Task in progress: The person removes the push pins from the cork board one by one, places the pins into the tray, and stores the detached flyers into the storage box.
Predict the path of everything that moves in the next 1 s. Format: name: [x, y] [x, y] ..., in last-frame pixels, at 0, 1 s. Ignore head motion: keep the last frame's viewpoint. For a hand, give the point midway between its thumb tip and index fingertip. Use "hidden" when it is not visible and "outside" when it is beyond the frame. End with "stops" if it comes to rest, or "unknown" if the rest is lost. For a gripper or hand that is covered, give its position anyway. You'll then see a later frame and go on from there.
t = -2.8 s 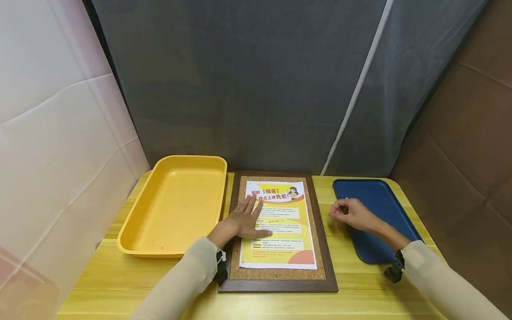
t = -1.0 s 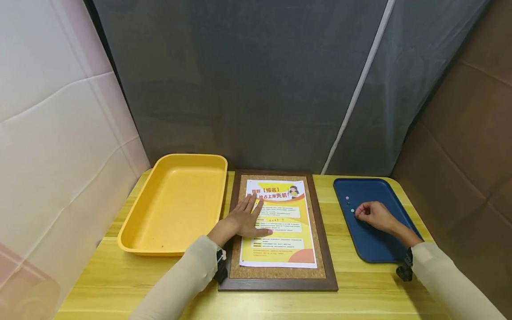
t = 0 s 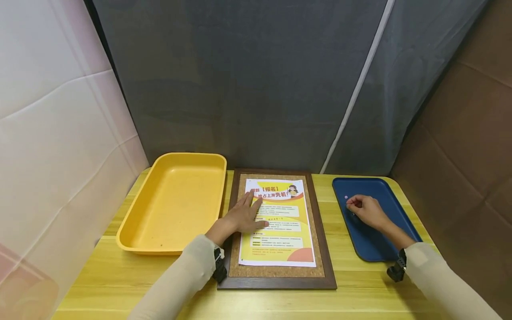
left hand: [254, 209] [248, 198]
right hand: [335, 205] [301, 200]

